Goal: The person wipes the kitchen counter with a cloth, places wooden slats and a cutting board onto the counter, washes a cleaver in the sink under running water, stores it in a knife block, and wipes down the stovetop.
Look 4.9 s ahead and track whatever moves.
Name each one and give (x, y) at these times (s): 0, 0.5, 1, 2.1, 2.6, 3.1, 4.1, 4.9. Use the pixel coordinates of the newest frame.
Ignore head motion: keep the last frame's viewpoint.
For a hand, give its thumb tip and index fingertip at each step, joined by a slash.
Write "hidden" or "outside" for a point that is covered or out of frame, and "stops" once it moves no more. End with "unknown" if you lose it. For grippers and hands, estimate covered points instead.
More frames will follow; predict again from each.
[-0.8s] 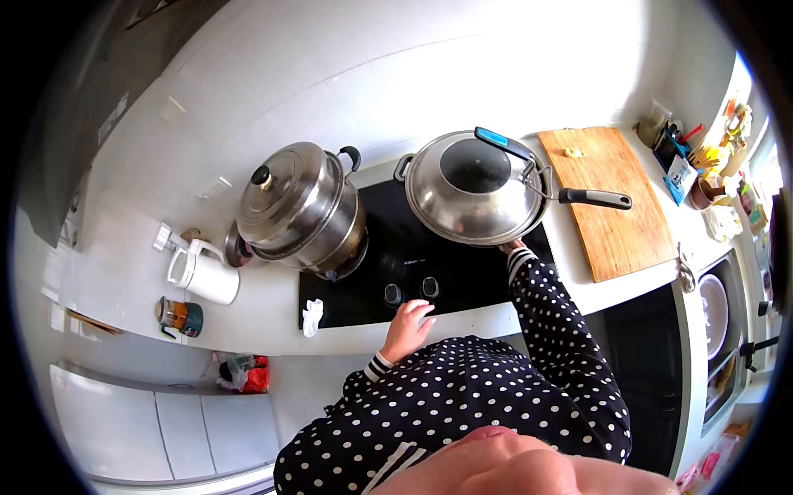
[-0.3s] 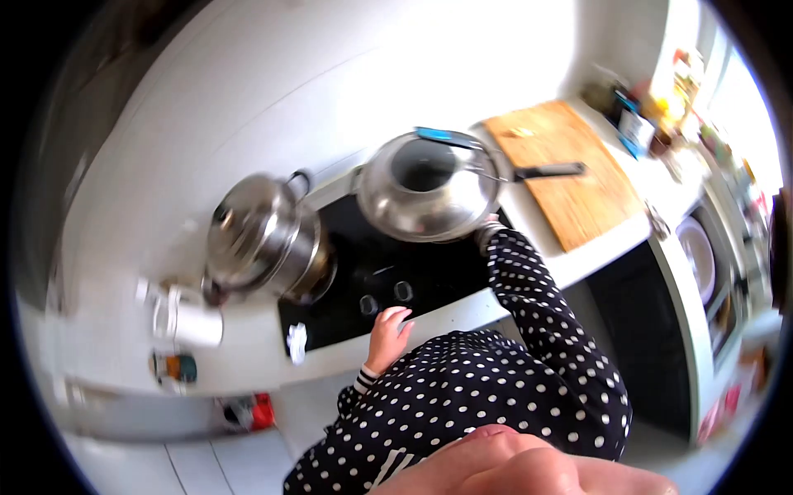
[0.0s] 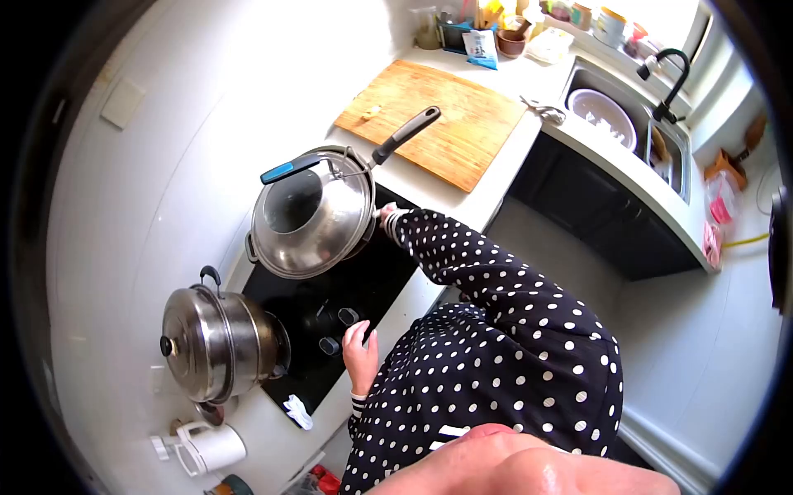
crumpled grayish-white cloth: (385, 213) (385, 238) stops
left hand: (374, 332)/(368, 323) (448, 250)/(432, 235) (436, 238)/(432, 235) (583, 366)/(601, 346) (353, 333)/(343, 324) (277, 356)/(272, 359) (252, 475)/(250, 475) (315, 451)/(311, 452)
right hand: (378, 231)/(376, 223) (394, 223)/(395, 213) (416, 201)/(419, 192) (422, 95)/(426, 91) (329, 412)/(269, 422) (337, 473)/outside (367, 464)/(364, 469) (386, 448)/(391, 448)

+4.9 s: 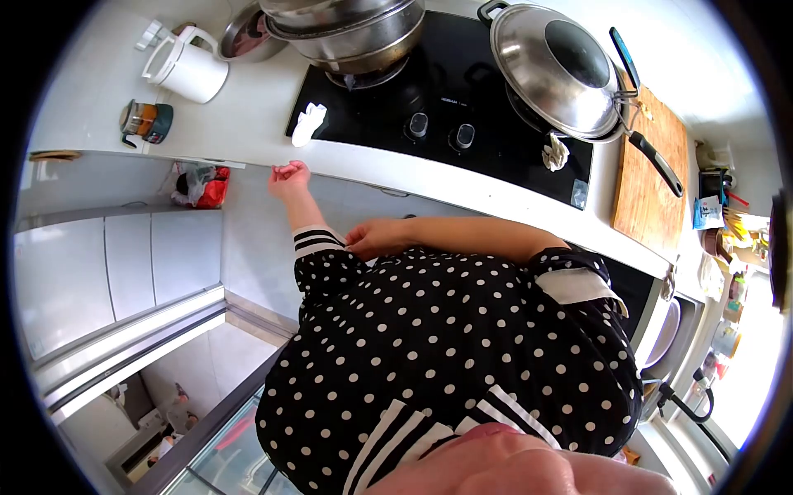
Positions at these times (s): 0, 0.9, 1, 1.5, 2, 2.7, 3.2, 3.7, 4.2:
left hand: (274, 170)/(271, 167) (214, 153)/(219, 156) (217, 145)/(220, 146) (141, 180)/(141, 187) (137, 174)/(137, 184) (153, 146)/(153, 151) (148, 155)/(147, 159) (314, 171)/(324, 153) (404, 150)/(408, 143)
right hand: (345, 252)/(345, 256) (341, 260)/(334, 265) (343, 257)/(335, 262) (331, 238)/(321, 240) (330, 237)/(323, 238) (334, 220)/(325, 223) (331, 219)/(327, 216) (347, 242)/(346, 234) (353, 221)/(352, 218)

